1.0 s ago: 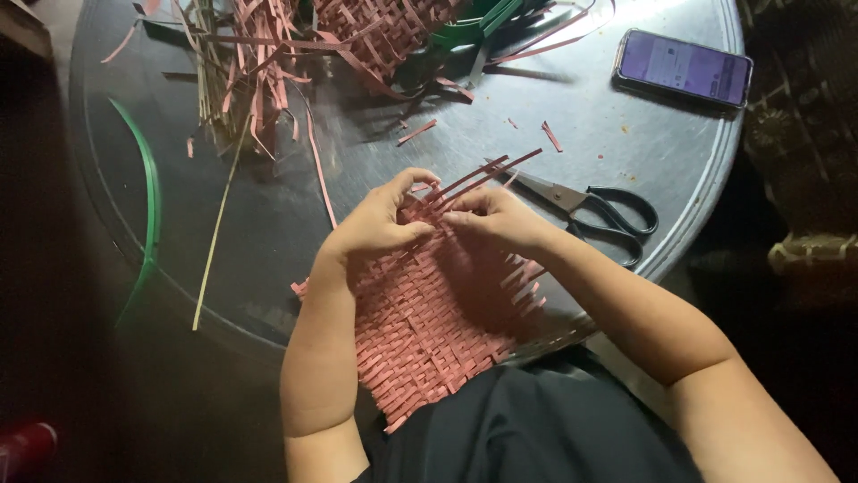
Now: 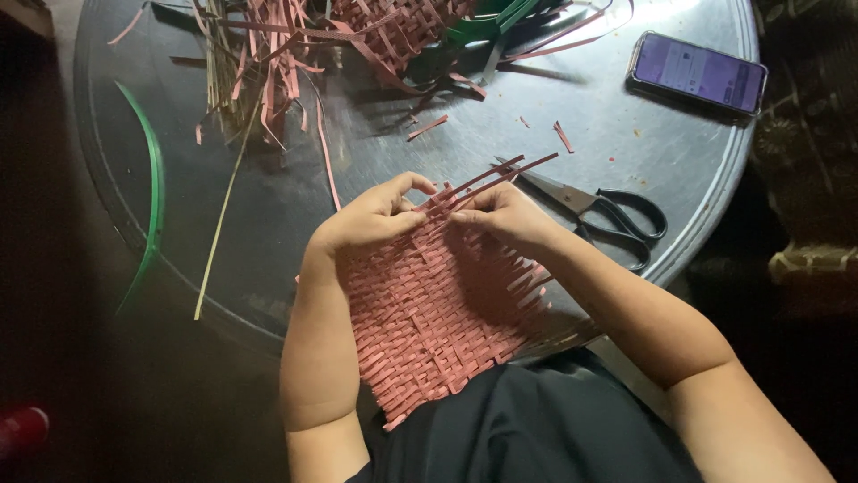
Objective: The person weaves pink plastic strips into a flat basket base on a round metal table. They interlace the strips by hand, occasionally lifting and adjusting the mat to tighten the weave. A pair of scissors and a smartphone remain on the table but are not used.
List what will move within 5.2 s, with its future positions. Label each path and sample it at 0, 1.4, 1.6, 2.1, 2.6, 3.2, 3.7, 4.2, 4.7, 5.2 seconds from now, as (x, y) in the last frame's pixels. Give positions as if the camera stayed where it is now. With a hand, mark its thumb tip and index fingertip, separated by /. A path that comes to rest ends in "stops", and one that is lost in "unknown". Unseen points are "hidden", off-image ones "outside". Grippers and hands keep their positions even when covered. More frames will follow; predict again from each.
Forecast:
pink woven plastic mat: (426, 303) (438, 296) (437, 297) (440, 296) (438, 298) (442, 297) stops
left hand: (421, 220)/(441, 196) (441, 215)/(438, 196) (437, 212)/(441, 188) (443, 223)/(448, 193) (443, 224)/(448, 192) (451, 228)/(451, 180) (456, 237)/(458, 187) (456, 238)/(461, 188) (438, 234)/(455, 191) (443, 238)/(462, 187)
right hand: (447, 228)/(450, 236) (462, 205)/(463, 208) (458, 204)/(458, 211) (464, 213)/(465, 197) (465, 212)/(461, 205) (471, 219)/(457, 211) (468, 221)/(470, 214) (473, 221)/(474, 216) (470, 222)/(471, 221) (475, 224)/(479, 221)

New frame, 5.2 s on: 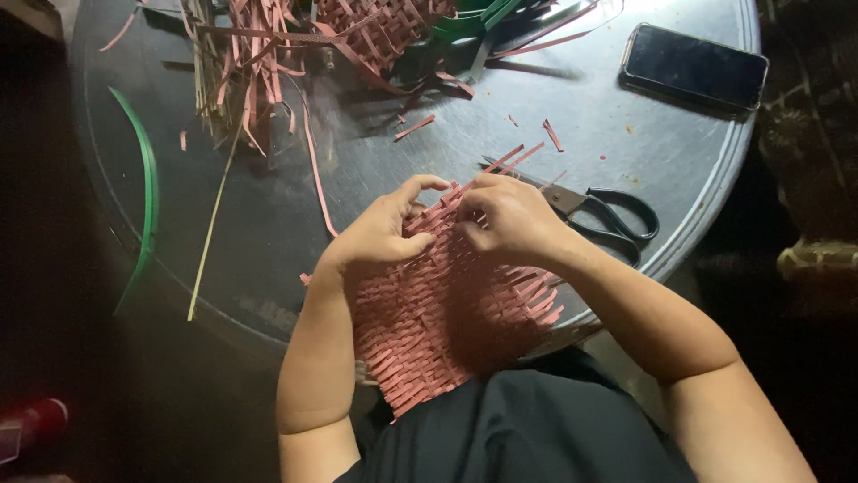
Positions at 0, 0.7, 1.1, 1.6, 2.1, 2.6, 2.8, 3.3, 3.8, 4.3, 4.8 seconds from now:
left hand: (428, 241)/(446, 189) (435, 239)/(453, 194) (438, 237)/(455, 197) (441, 234)/(448, 189) (443, 238)/(453, 194) (439, 233)/(450, 195) (442, 227)/(453, 199) (442, 229)/(448, 194) (438, 213)/(437, 182) (468, 208)/(464, 205) (483, 194)/(476, 188)
right hand: (461, 227)/(465, 224) (469, 231)/(473, 230) (470, 228)/(471, 225) (490, 223)/(491, 217) (472, 223)/(474, 218) (464, 224)/(463, 221) (464, 226)/(467, 226) (505, 209)/(509, 192) (487, 221)/(480, 201) (493, 222)/(483, 210) (495, 222)/(486, 211)

